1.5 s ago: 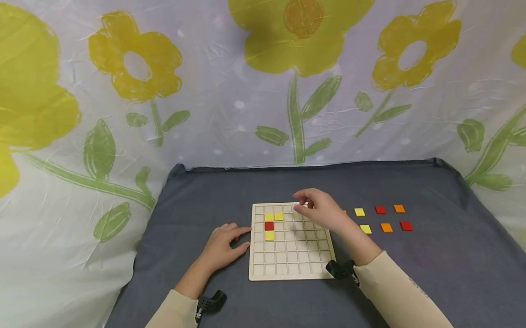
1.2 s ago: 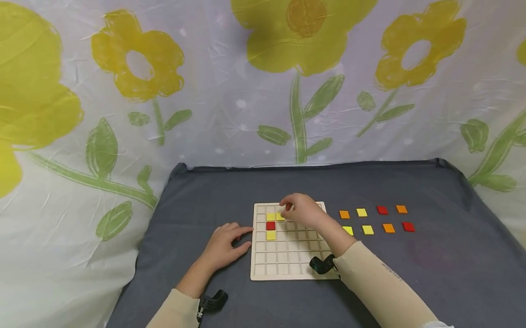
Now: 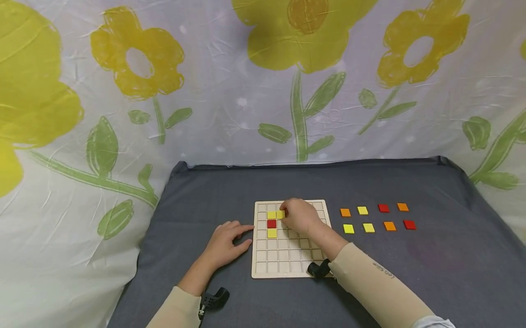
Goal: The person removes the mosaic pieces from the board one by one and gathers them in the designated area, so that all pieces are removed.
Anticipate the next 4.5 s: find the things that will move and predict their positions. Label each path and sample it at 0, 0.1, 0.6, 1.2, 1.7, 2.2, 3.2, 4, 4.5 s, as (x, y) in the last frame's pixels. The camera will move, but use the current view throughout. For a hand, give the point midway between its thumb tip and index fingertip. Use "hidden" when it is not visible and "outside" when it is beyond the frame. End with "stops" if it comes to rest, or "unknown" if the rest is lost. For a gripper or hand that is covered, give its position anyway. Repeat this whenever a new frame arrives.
yellow square tile: (280, 215) (281, 215) (288, 208) (309, 208) (328, 217) (346, 233) (354, 247) stops
right hand: (277, 214) (277, 213) (283, 209) (303, 209) (322, 219) (340, 233) (346, 248) (328, 222) (302, 214)

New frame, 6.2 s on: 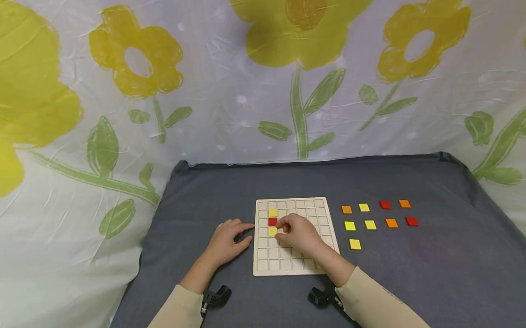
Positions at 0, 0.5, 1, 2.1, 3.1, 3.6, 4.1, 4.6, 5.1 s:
yellow square tile: (273, 231) (272, 232) (272, 231) (296, 217) (359, 224) (379, 239) (377, 243) stops
right hand: (271, 231) (269, 231) (269, 231) (293, 218) (354, 225) (373, 238) (372, 242) (371, 234) (334, 216)

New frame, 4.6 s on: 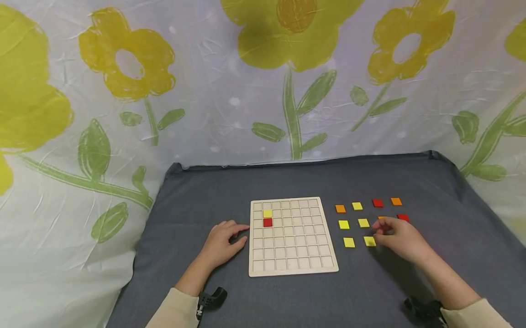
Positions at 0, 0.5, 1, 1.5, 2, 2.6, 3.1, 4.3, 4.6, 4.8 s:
red square tile: (268, 222) (268, 222) (268, 222) (268, 222) (268, 222) (267, 222) (267, 222) (272, 220) (287, 214) (298, 212)
right hand: (364, 232) (328, 215) (298, 212) (272, 220) (265, 223) (265, 222) (266, 223) (266, 219) (280, 214) (292, 211)

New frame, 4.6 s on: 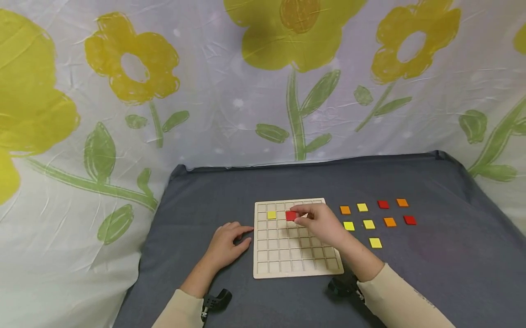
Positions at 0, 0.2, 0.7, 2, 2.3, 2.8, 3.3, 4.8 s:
red square tile: (291, 216) (302, 214) (332, 210) (400, 230) (399, 241) stops
right hand: (285, 215) (296, 212) (325, 209) (390, 229) (389, 238) (389, 239) (382, 227) (284, 204)

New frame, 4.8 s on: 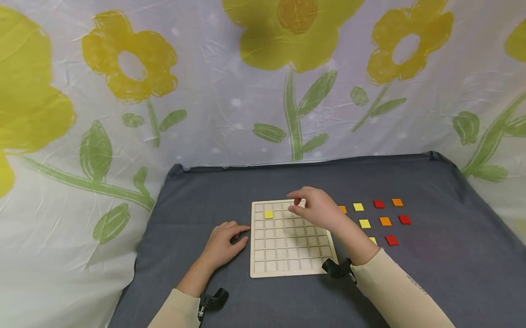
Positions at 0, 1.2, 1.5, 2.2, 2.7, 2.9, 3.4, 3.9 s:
yellow square tile: (269, 214) (267, 215) (268, 214) (270, 209) (286, 200) (293, 200) (320, 202) (359, 206)
right hand: (281, 203) (263, 213) (263, 213) (264, 208) (279, 198) (286, 199) (313, 202) (350, 206)

